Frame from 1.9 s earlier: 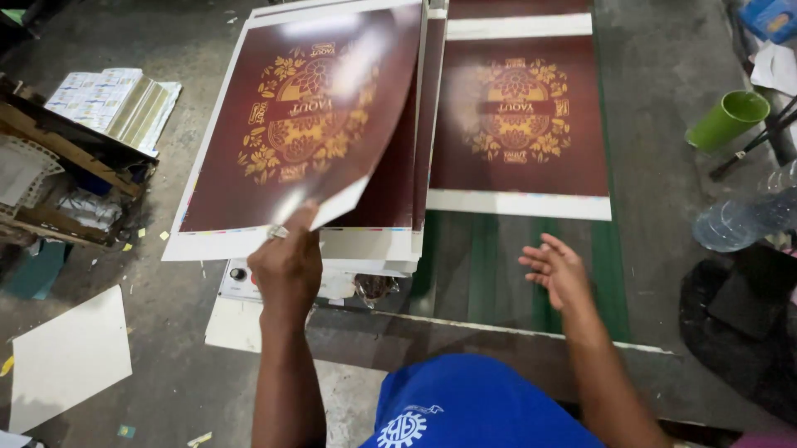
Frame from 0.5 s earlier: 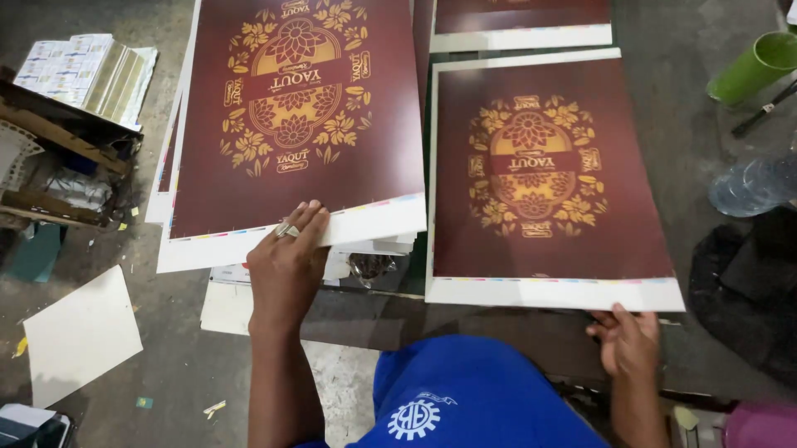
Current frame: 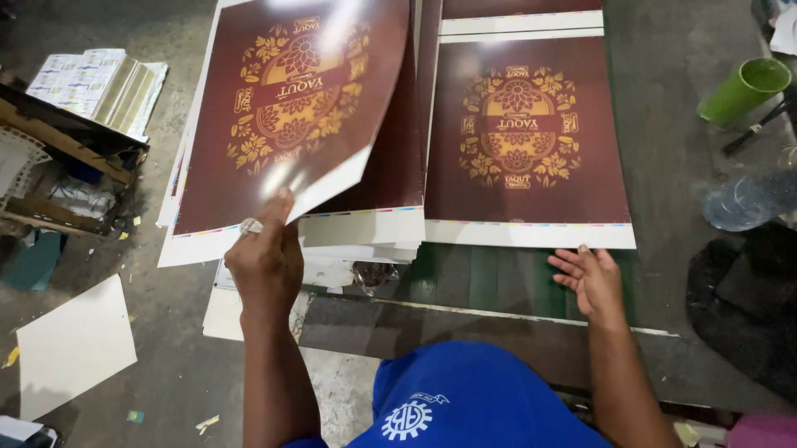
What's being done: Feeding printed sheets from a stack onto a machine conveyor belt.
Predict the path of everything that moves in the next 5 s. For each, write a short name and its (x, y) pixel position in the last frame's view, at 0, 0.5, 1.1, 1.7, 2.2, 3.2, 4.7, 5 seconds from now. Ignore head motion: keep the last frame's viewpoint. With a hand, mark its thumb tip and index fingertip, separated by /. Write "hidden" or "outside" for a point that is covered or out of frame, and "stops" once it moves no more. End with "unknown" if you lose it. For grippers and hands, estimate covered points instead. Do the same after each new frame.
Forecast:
maroon and gold printed sheet: (517, 124) (547, 77) (547, 77) hidden hidden hidden hidden hidden
maroon and gold printed sheet: (296, 92) (397, 117) (550, 153) (541, 185) (518, 141) (572, 47) hidden hidden
maroon and gold printed sheet: (394, 168) (394, 168) (318, 88) (315, 89) (309, 88) (461, 131) (520, 130) (521, 105)
maroon and gold printed sheet: hidden hidden hidden hidden hidden (268, 79) (301, 79) (313, 94)
left hand: (293, 222)/(298, 195) (488, 278)/(477, 239) (368, 247)/(346, 206) (312, 211)/(312, 198) (329, 215)/(323, 202) (392, 224)/(379, 192) (334, 199)/(329, 184) (370, 212)/(361, 194)
right hand: (581, 248)/(578, 244) (515, 262)/(508, 241) (652, 315)/(655, 303) (617, 327)/(624, 316) (569, 254)/(564, 249) (585, 269)/(580, 253) (570, 242)/(565, 236) (548, 248)/(544, 236)

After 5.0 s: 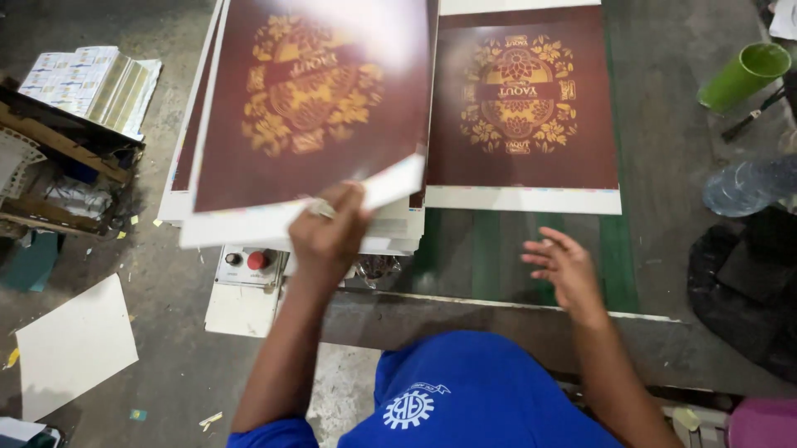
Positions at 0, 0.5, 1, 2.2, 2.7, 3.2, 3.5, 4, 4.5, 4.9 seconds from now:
maroon and gold printed sheet: (311, 85) (438, 108) (572, 141) (515, 108) (515, 108) (515, 108) (515, 108) hidden hidden hidden
maroon and gold printed sheet: (184, 162) (184, 162) (184, 162) (308, 79) (417, 120) (557, 143) (557, 173) (522, 163) (516, 116) (516, 116)
maroon and gold printed sheet: hidden hidden hidden (186, 158) (186, 158) (186, 158) (307, 77) (307, 75) (318, 91) (402, 112)
left hand: (369, 204)/(360, 186) (457, 255)/(448, 223) (373, 223)/(332, 171) (353, 203)/(349, 185) (474, 280)/(461, 236) (373, 225)/(335, 172) (359, 214)/(337, 174) (332, 185)/(331, 173) (373, 216)/(368, 203) (492, 295)/(481, 256)
right hand: (547, 241)/(543, 230) (553, 248)/(549, 229) (656, 305)/(662, 302) (565, 257)/(562, 243) (544, 252)/(541, 235) (652, 302)/(659, 290) (649, 323)/(659, 315) (595, 288)/(597, 278) (564, 270)/(564, 254) (518, 255)/(512, 237)

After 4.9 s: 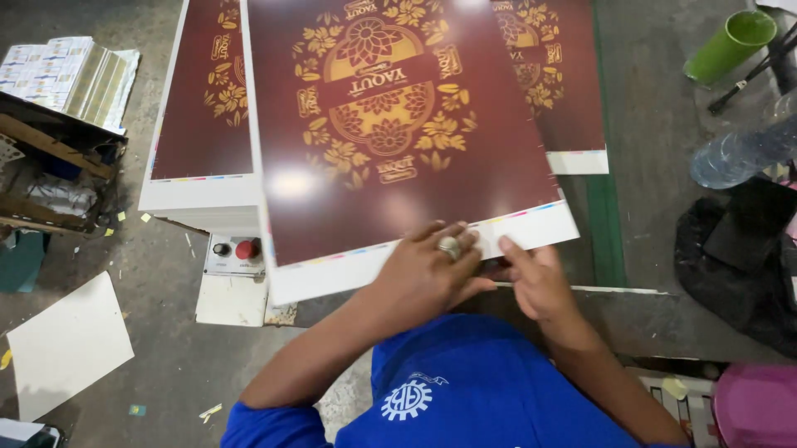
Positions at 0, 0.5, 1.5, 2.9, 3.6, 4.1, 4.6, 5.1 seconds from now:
maroon and gold printed sheet: (384, 97) (546, 107) (511, 143) hidden (507, 29) hidden hidden hidden
maroon and gold printed sheet: (212, 68) (212, 68) (285, 64) (514, 110) (522, 160) (507, 120) (543, 70) (543, 70)
maroon and gold printed sheet: hidden hidden hidden (278, 66) (287, 61) (286, 80) (367, 97) (482, 110)
left hand: (484, 282)/(471, 244) (367, 214)/(333, 161) (345, 194)/(329, 181) (355, 212)/(327, 160) (325, 173)/(313, 161) (345, 194)/(334, 182) (491, 265)/(471, 227) (358, 200)/(337, 165)
right hand: (510, 242)/(504, 224) (646, 277)/(650, 271) (581, 264)/(579, 256) (629, 272)/(629, 264) (612, 298)/(612, 285) (588, 239)/(587, 230) (505, 261)/(492, 240) (606, 262)/(610, 259)

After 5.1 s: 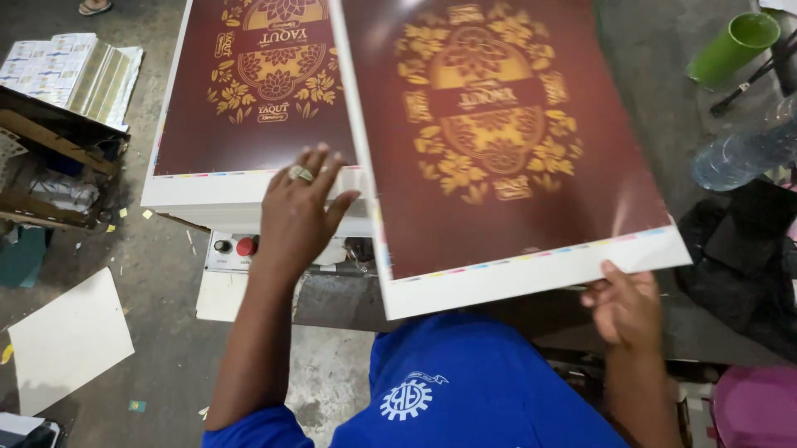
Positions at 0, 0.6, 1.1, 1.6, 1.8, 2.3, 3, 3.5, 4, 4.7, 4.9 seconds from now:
maroon and gold printed sheet: (488, 109) (544, 157) (523, 148) (516, 90) (516, 90) (516, 90) (516, 90) hidden hidden hidden hidden
maroon and gold printed sheet: (271, 52) (291, 56) (294, 59) (284, 53) (307, 64) (386, 110) (437, 114) (518, 136) (499, 128) (474, 12) (474, 12)
maroon and gold printed sheet: hidden hidden hidden (217, 74) (217, 74) (217, 74) (217, 74) (217, 74) (272, 47) (252, 46) (212, 55)
left hand: (360, 198)/(340, 162) (343, 192)/(329, 156) (341, 180)/(335, 164) (326, 178)/(318, 157) (374, 205)/(362, 179) (488, 282)/(480, 238) (415, 158)/(404, 102) (329, 172)/(292, 131) (342, 214)/(313, 168) (285, 183)/(287, 173) (341, 186)/(334, 175)
right hand: (607, 265)/(611, 261) (629, 305)/(635, 293) (584, 280)/(584, 270) (572, 245)/(576, 233) (538, 258)/(532, 241) (517, 247)/(514, 227) (575, 263)/(571, 248) (650, 297)/(655, 287) (597, 255)/(604, 243) (560, 194)/(564, 183) (511, 218)/(506, 202)

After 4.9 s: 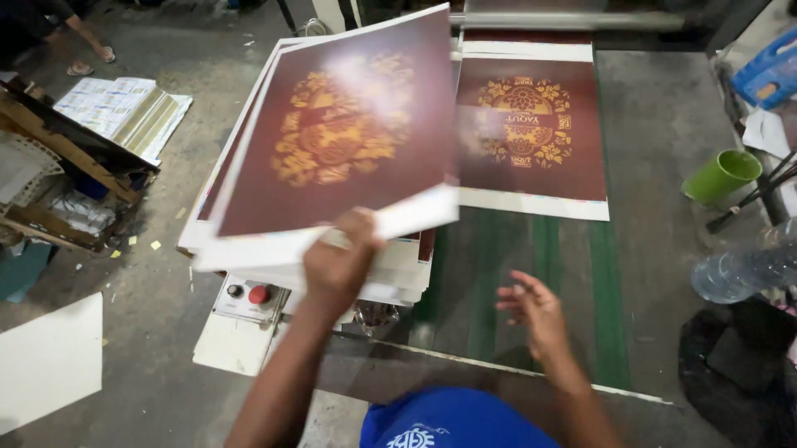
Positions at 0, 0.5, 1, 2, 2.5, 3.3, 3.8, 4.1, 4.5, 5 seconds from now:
maroon and gold printed sheet: (342, 122) (367, 162) (534, 213) (504, 144) (504, 144) hidden hidden hidden hidden hidden
maroon and gold printed sheet: (384, 197) (384, 197) (384, 197) (326, 121) (397, 156) (554, 216) (528, 194) (526, 166) (542, 137) (542, 137)
maroon and gold printed sheet: hidden hidden hidden (404, 214) (404, 214) (404, 214) (357, 127) (351, 129) (362, 118) (444, 162)
left hand: (377, 235)/(374, 225) (455, 310)/(443, 272) (400, 266)/(368, 218) (359, 230)/(357, 217) (491, 330)/(490, 302) (406, 267)/(374, 218) (391, 257)/(371, 225) (385, 270)/(369, 238) (371, 225)/(368, 215) (498, 322)/(491, 286)
right hand: (519, 290)/(515, 275) (573, 314)/(572, 293) (641, 389)/(642, 379) (554, 282)/(554, 271) (530, 304)/(516, 290) (656, 385)/(656, 376) (602, 312)/(602, 301) (597, 269)/(590, 266) (534, 299)/(528, 282) (547, 300)/(541, 284)

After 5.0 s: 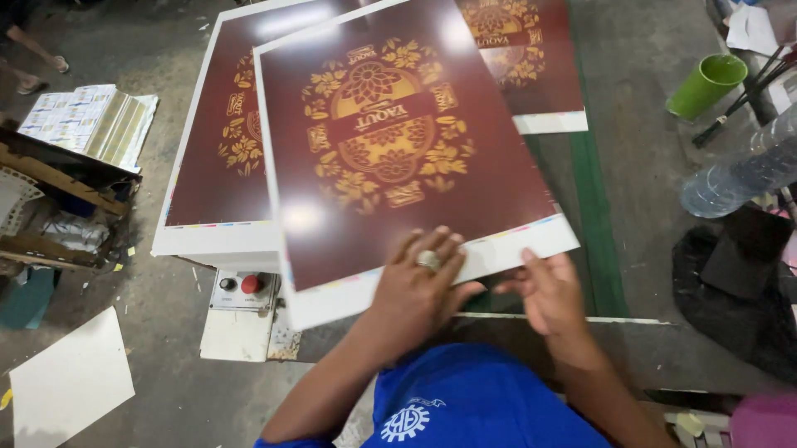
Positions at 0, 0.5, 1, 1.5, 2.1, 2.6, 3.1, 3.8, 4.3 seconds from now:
maroon and gold printed sheet: (386, 131) (518, 158) (507, 172) (494, 112) (490, 65) (490, 65) (490, 65) hidden hidden
maroon and gold printed sheet: (227, 122) (227, 122) (290, 104) (276, 113) (317, 152) (473, 147) (509, 188) (497, 77) (497, 77)
maroon and gold printed sheet: hidden hidden hidden (379, 200) (379, 200) (379, 200) (290, 106) (279, 104) (370, 140)
left hand: (473, 287)/(461, 252) (364, 254)/(338, 210) (346, 225)/(339, 214) (340, 225)/(334, 215) (483, 288)/(464, 245) (379, 237)/(353, 199) (361, 239)/(342, 202) (341, 211)/(329, 198) (498, 308)/(481, 257)
right hand: (529, 252)/(522, 237) (646, 302)/(649, 296) (607, 286)/(607, 275) (578, 201)/(573, 198) (499, 268)/(486, 247) (632, 291)/(637, 274) (628, 307)/(632, 295) (573, 248)/(574, 238) (513, 273)/(503, 253)

